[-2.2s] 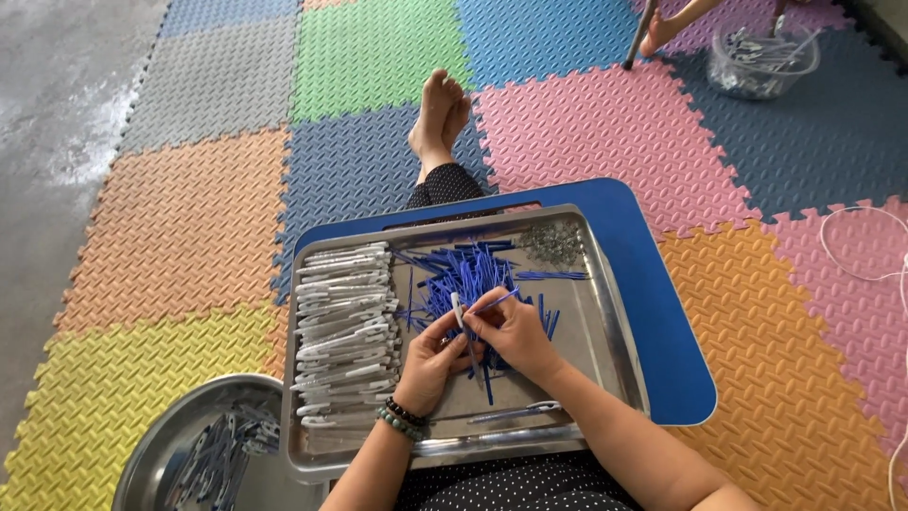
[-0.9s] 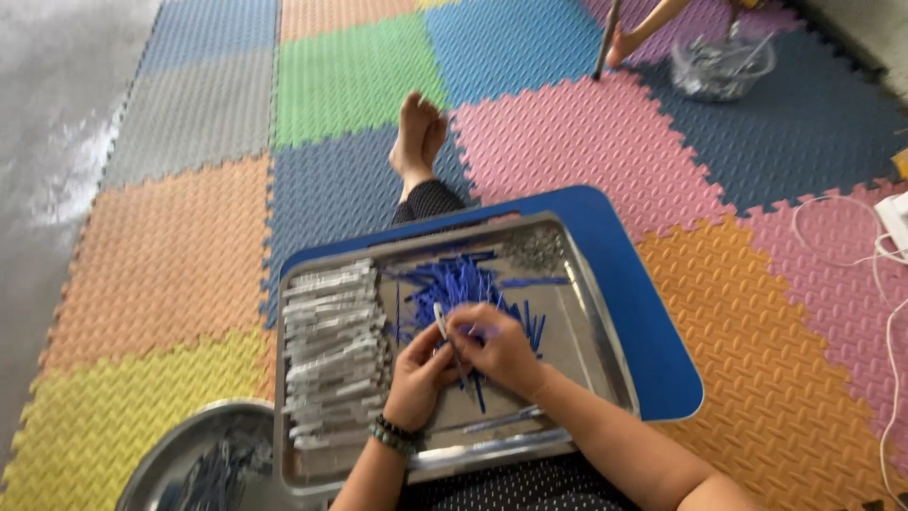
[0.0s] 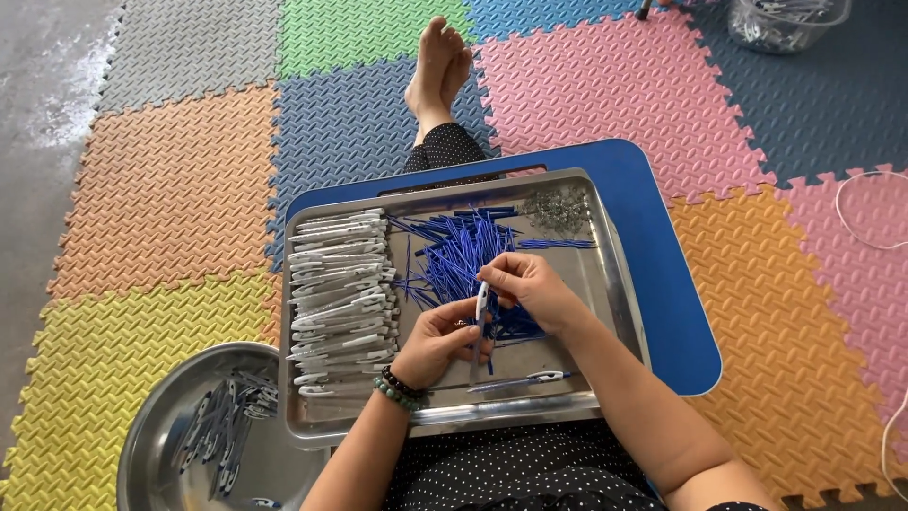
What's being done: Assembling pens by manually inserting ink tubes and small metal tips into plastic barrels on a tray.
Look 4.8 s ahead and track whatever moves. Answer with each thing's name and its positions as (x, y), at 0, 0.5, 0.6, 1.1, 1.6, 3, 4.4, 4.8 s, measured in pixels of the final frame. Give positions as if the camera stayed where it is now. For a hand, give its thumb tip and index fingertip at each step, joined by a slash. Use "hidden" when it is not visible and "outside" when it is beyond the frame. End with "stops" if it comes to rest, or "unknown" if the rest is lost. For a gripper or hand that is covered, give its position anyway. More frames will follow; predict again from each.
white and clear pen barrel: (478, 329) (478, 339) (473, 336) (464, 343) (451, 341) (352, 339) hidden hidden
white and clear pen barrel: (522, 380) (522, 380) (522, 380) (522, 380) (522, 380) (522, 380) (467, 305) (468, 306)
thin blue ink tube: hidden hidden hidden hidden (569, 207) (621, 201) (509, 282) (507, 286)
left hand: (476, 329)/(481, 298) (477, 342)/(484, 296) (472, 334)/(474, 285) (462, 330)/(474, 302) (455, 319)/(468, 302) (351, 350)/(362, 328) (462, 309)/(463, 282) (463, 310)/(463, 283)
right hand: (483, 268)/(484, 280) (539, 228)/(530, 234) (506, 248)/(501, 257) (504, 254)/(494, 261) (553, 222)/(551, 219) (609, 201)/(610, 206) (469, 300)/(476, 293) (466, 301)/(473, 295)

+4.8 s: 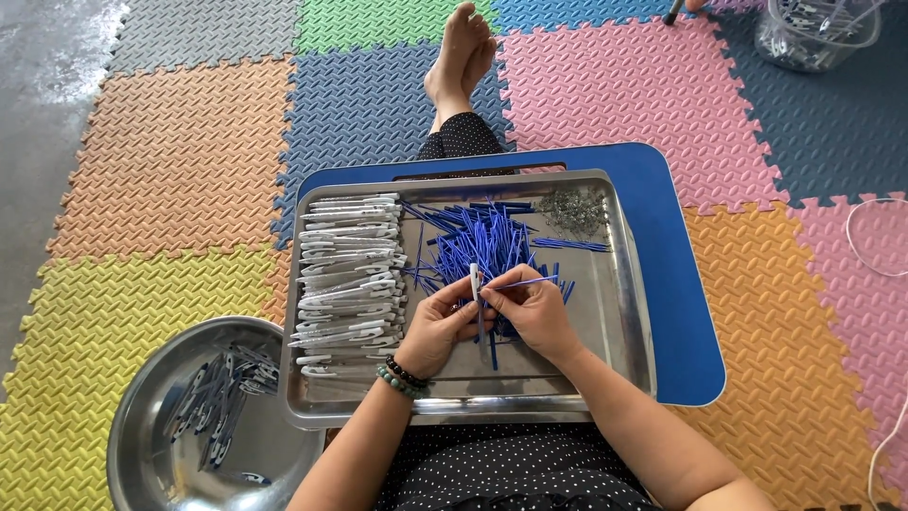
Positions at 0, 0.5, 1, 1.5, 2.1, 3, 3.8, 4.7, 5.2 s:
white and clear pen barrel: (478, 299) (478, 298) (477, 308) (485, 332) (483, 334) (458, 334) (445, 330) (459, 290) (463, 288)
thin blue ink tube: (522, 282) (512, 308) hidden hidden hidden hidden hidden hidden hidden
left hand: (473, 303)/(474, 276) (473, 303)/(471, 275) (472, 307)/(476, 275) (485, 331)/(497, 299) (483, 330)/(495, 282) (466, 313)/(478, 302) (457, 309)/(473, 305) (466, 296)/(463, 269) (466, 297)/(462, 266)
right hand: (479, 295)/(486, 289) (483, 297)/(481, 292) (499, 282)/(502, 260) (521, 255)/(510, 265) (510, 276)/(510, 263) (515, 272)/(506, 280) (493, 310)/(490, 304) (604, 210)/(610, 206) (590, 245)/(593, 238)

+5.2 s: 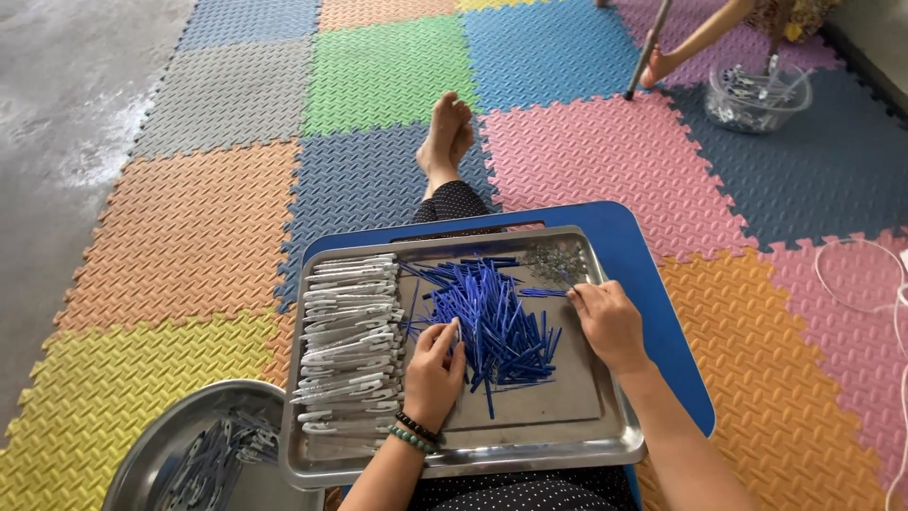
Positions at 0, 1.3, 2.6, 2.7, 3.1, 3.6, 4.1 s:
white and clear pen barrel: (457, 341) (463, 361) (463, 361) (463, 361) (463, 361) (463, 361) hidden
bunch of white and blue pens: hidden (270, 440) (282, 382) (431, 401) (516, 429) (516, 443) (516, 443)
white and clear pen barrel: hidden hidden hidden hidden hidden (491, 375) (454, 349)
thin blue ink tube: hidden (591, 268) (586, 287) (586, 287) (590, 287) (587, 287) hidden
left hand: (460, 349)/(455, 319) (303, 420)/(271, 458) (293, 414)/(306, 417) (392, 423)/(392, 416) (504, 440)/(495, 421) (511, 380)/(506, 368) (454, 344)/(458, 312)
right hand: (573, 294)/(575, 287) (584, 286)/(588, 286) (586, 300)/(591, 301) stops

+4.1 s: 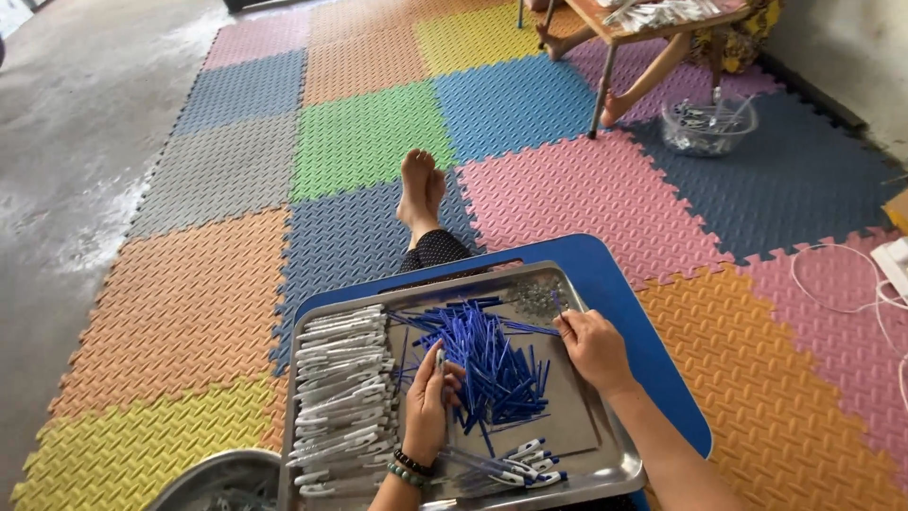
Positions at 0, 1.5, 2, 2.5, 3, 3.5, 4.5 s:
white and clear pen barrel: (441, 376) (452, 373) (461, 377) (459, 379) (461, 374) (461, 375) (483, 417)
thin blue ink tube: hidden hidden (516, 325) (498, 349) (495, 354) (491, 370) (541, 326)
left hand: (440, 371)/(443, 340) (454, 374)/(442, 341) (463, 382)/(447, 345) (455, 379)/(444, 349) (463, 382)/(452, 350) (464, 387)/(451, 354) (485, 418)/(492, 390)
right hand: (558, 321)/(565, 319) (566, 313)/(566, 311) (484, 340)/(480, 334) (464, 362)/(467, 353) (467, 370)/(468, 366) (468, 379)/(469, 372) (511, 324)/(497, 330)

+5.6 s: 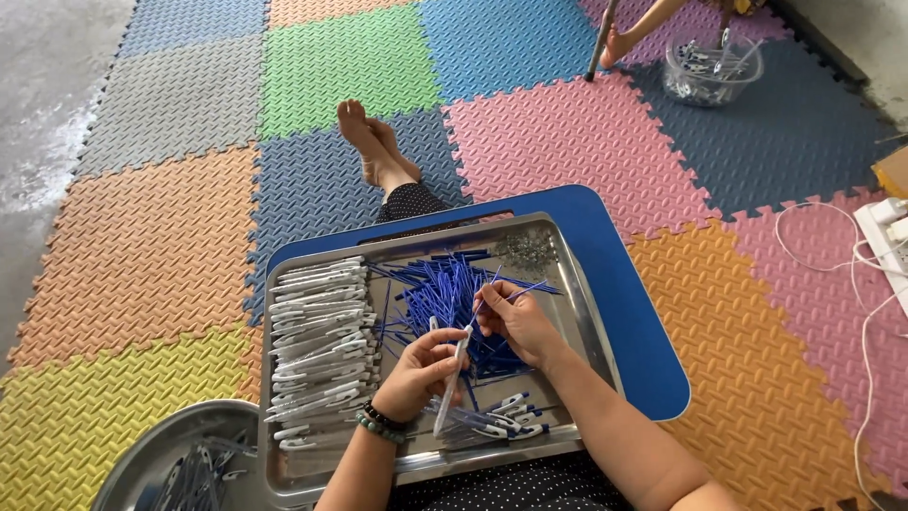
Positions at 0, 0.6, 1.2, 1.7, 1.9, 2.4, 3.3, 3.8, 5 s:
white and clear pen barrel: (433, 329) (433, 329) (433, 329) (433, 329) (433, 329) (429, 341) (312, 326) (315, 338) (315, 338)
white and clear pen barrel: (453, 378) (432, 372) (452, 369) (312, 322) (330, 310) (319, 327) hidden hidden hidden
white and clear pen barrel: hidden hidden hidden hidden hidden hidden hidden (485, 421) (443, 325)
thin blue ink tube: (518, 292) (578, 240) (591, 239) (514, 273) (486, 285) hidden hidden (510, 279) (512, 291)
thin blue ink tube: (484, 295) (552, 229) (584, 226) (459, 324) (460, 324) (456, 319) (479, 311) (474, 324) (468, 324)
left hand: (453, 361)/(463, 333) (437, 348)/(446, 330) (459, 349)/(464, 326) (321, 334)/(330, 319) (338, 329)/(342, 314) (443, 364)/(428, 343) (340, 366)/(342, 342) (476, 429)/(488, 415) (443, 337)/(445, 317)
right hand: (485, 288)/(477, 300) (538, 230)/(541, 239) (570, 223)/(564, 232) (459, 306)/(466, 304) (480, 292)/(485, 301) (477, 309)/(482, 308) (510, 287)/(501, 292) (509, 290)/(500, 296) (482, 307)/(486, 304)

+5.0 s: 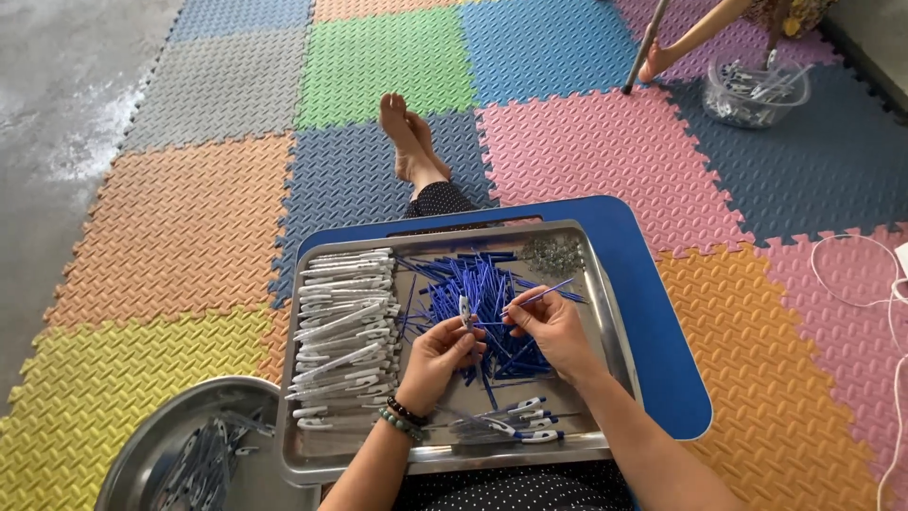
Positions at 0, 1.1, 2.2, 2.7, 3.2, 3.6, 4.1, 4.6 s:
white and clear pen barrel: (468, 324) (471, 337) (477, 349) (487, 365) (485, 366) (480, 377) (478, 370) (466, 381)
thin blue ink tube: (541, 294) (508, 325) hidden hidden hidden hidden hidden hidden
left hand: (468, 336)/(470, 316) (474, 347)/(465, 323) (478, 357)/(474, 329) (487, 378)/(488, 347) (484, 378)/(489, 350) (484, 386)/(490, 348) (478, 376)/(485, 333) (469, 366)/(479, 336)
right hand: (509, 307)/(513, 305) (473, 335)/(479, 328) (491, 316)/(492, 292) (491, 310)/(499, 326) (504, 301)/(497, 308) (543, 278)/(530, 282) (500, 316)/(495, 321) (499, 311)/(489, 318)

